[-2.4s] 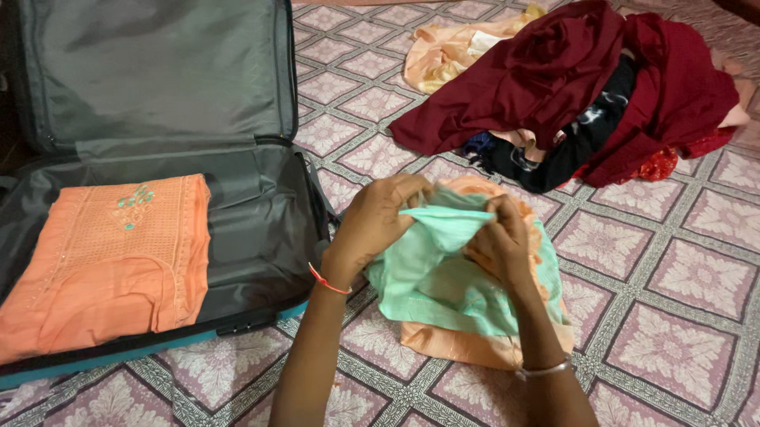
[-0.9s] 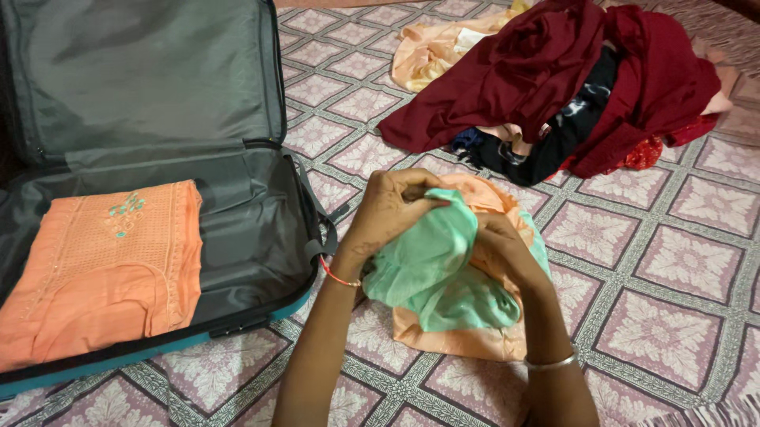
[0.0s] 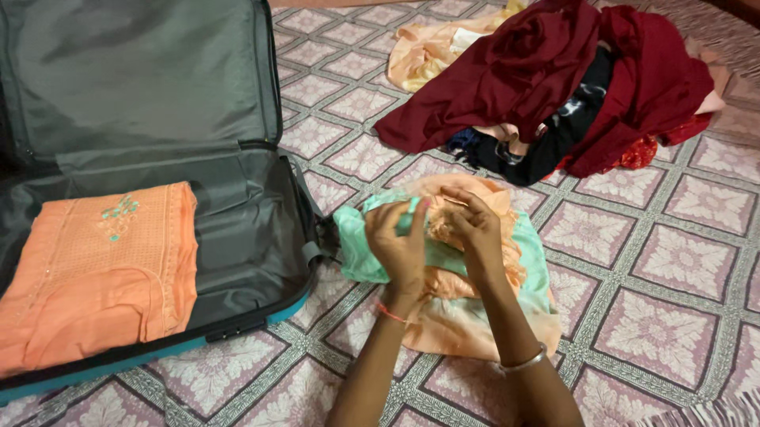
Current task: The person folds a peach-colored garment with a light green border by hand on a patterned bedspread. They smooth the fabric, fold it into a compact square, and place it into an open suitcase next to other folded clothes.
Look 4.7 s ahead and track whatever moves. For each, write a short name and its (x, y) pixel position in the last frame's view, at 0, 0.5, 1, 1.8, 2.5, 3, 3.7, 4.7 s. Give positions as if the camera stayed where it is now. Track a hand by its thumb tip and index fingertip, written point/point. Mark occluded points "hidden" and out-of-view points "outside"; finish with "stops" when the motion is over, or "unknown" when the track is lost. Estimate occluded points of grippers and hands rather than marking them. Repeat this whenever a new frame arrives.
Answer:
peach garment with light green border: (451, 263) (455, 267) (464, 270) (460, 243) (458, 254) (450, 258) (455, 262) (447, 245)
left hand: (428, 203)/(414, 203) (443, 226)/(453, 218) (476, 278)/(487, 271) (317, 183)/(307, 168) (439, 258)/(444, 246) (407, 240)/(420, 221) (477, 220)/(485, 213) (477, 251)/(483, 243)
right hand: (450, 212)/(446, 190) (465, 224)/(464, 218) (564, 253)/(560, 262) (609, 199)/(625, 195) (590, 194)/(599, 191) (552, 202)/(552, 197) (536, 211)/(532, 205) (565, 205)/(573, 198)

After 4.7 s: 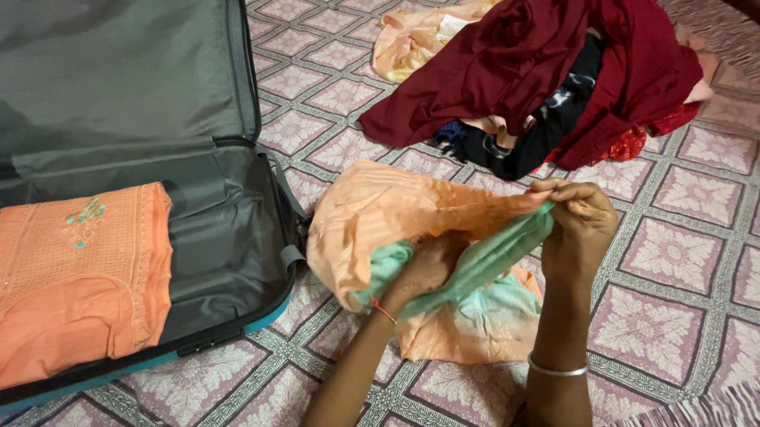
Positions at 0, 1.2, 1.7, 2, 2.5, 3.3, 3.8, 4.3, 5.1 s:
peach garment with light green border: (433, 243) (445, 212) (433, 235) (433, 228) (423, 222) (413, 224) (413, 255) (394, 229) (400, 227)
left hand: (464, 248)/(471, 240) (367, 214)/(363, 196) (347, 361)/(338, 341) (328, 256)/(323, 259) (315, 290)/(317, 265) (266, 233)/(239, 187) (272, 235)/(254, 236) (415, 164)/(406, 154) (409, 199)/(391, 140)
right hand: (551, 202)/(559, 194) (624, 197)/(636, 201) (629, 207)/(638, 204) (618, 200)/(623, 203) (643, 205)/(640, 215) (622, 200)/(610, 195) (606, 219)/(579, 218) (432, 163)/(434, 146) (469, 181)/(468, 166)

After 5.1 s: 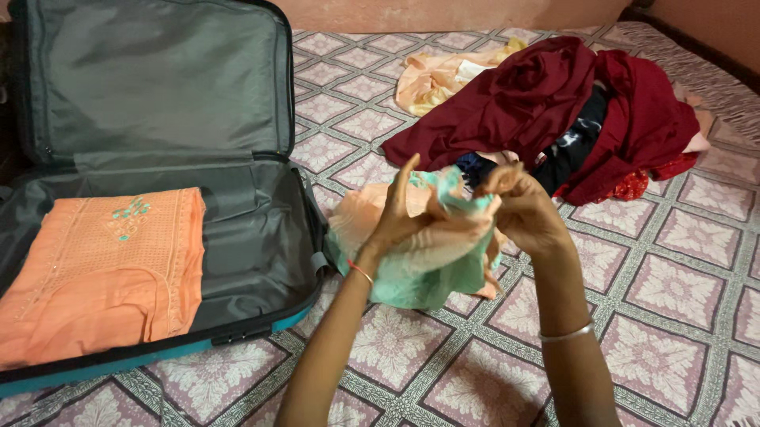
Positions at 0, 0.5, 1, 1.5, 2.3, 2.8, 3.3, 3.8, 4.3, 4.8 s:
peach garment with light green border: (423, 243) (433, 242) (470, 196) (456, 222) (416, 264) (416, 275) (400, 237) (400, 220) (398, 251) (407, 251)
left hand: (431, 217)/(418, 161) (433, 227)/(440, 197) (422, 110)/(406, 98) (425, 98)/(398, 88) (370, 143)/(363, 145) (364, 162)/(357, 163) (371, 166)/(338, 151) (370, 187)/(349, 182) (367, 206)/(354, 204) (385, 197)/(387, 194)
right hand: (492, 204)/(493, 189) (537, 212)/(542, 208) (644, 73)/(645, 60) (623, 65)/(641, 51) (454, 123)/(449, 117) (422, 155)/(425, 152) (414, 184)/(417, 155) (427, 187)/(428, 197) (424, 213)/(416, 203) (434, 178)/(425, 177)

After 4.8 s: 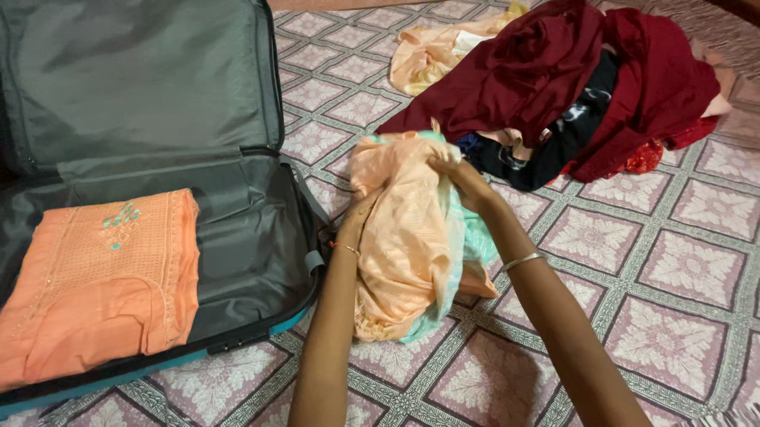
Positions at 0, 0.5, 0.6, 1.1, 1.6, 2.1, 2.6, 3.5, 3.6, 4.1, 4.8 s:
peach garment with light green border: (410, 235) (443, 140) (460, 95) (444, 130) (441, 164) (405, 212) (423, 235) (449, 202) (436, 219) (403, 50) (417, 258)
left hand: (384, 182)/(387, 178) (389, 83)/(396, 69) (371, 23)/(378, 4) (329, 31)/(340, 33) (352, 86)/(370, 65) (357, 72)/(357, 68) (375, 139)/(345, 100) (372, 134)/(373, 133) (373, 144)/(381, 145) (350, 76)/(338, 53) (384, 370)/(396, 347)
right hand: (433, 159)/(425, 159) (527, 33)/(506, 25) outside (536, 1)/(517, 6) (552, 14)/(521, 14) (462, 139)/(450, 125) (479, 125)/(497, 140) (537, 105)/(523, 91) (503, 120)/(497, 108) (505, 44)/(497, 26) (493, 346)/(472, 330)

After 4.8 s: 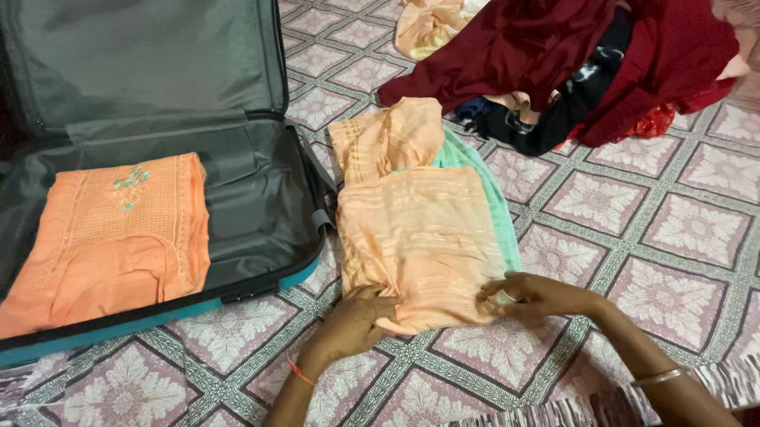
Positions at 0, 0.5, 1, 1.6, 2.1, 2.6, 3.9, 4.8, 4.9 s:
peach garment with light green border: (422, 225) (427, 224) (426, 228) (422, 234) (426, 238) (429, 227) (418, 182) (411, 220) (411, 221)
left hand: (390, 333)/(401, 312) (407, 202)/(379, 170) (418, 292)/(422, 280) (448, 307)/(453, 295) (408, 166)/(380, 143) (372, 129)/(370, 128) (388, 76)/(372, 51) (382, 257)/(394, 210) (390, 259)/(401, 206)
right hand: (497, 311)/(477, 296) (450, 188)/(460, 162) (483, 265)/(479, 256) (389, 181)/(386, 157) (436, 155)/(449, 123) (431, 128)/(431, 120) (408, 63)/(408, 56) (458, 266)/(444, 201) (461, 243)/(447, 198)

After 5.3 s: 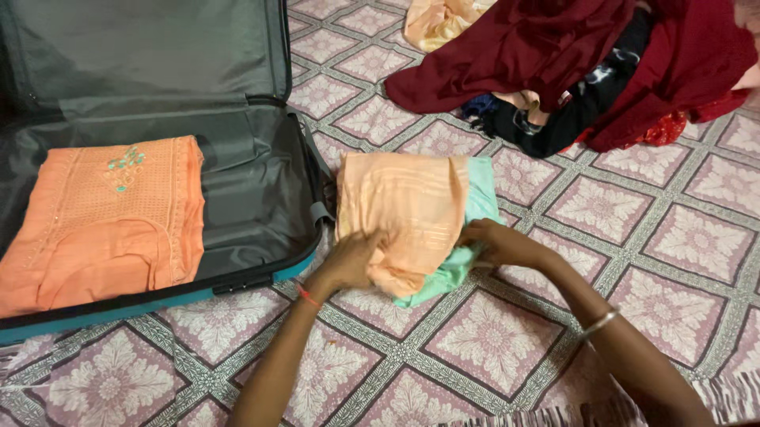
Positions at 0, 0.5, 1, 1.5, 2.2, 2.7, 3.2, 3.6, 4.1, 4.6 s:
peach garment with light green border: (413, 219) (408, 223) (417, 225) (428, 175) (422, 244) (421, 214) (416, 211) (410, 224) (415, 227) (415, 246)
left hand: (374, 273)/(384, 242) (460, 270)/(456, 222) (390, 200)/(337, 186) (365, 199)/(358, 168) (379, 207)/(353, 192) (374, 188)/(353, 175) (396, 238)/(384, 214) (384, 231)/(350, 200) (409, 166)/(386, 148) (408, 179)/(391, 184)
right hand: (470, 264)/(455, 244) (440, 204)/(432, 182) (463, 196)/(472, 179) (499, 181)/(494, 164) (456, 198)/(466, 185) (460, 182)/(468, 176) (470, 221)/(461, 207) (489, 205)/(502, 181) (419, 163)/(422, 143) (419, 174)/(427, 181)

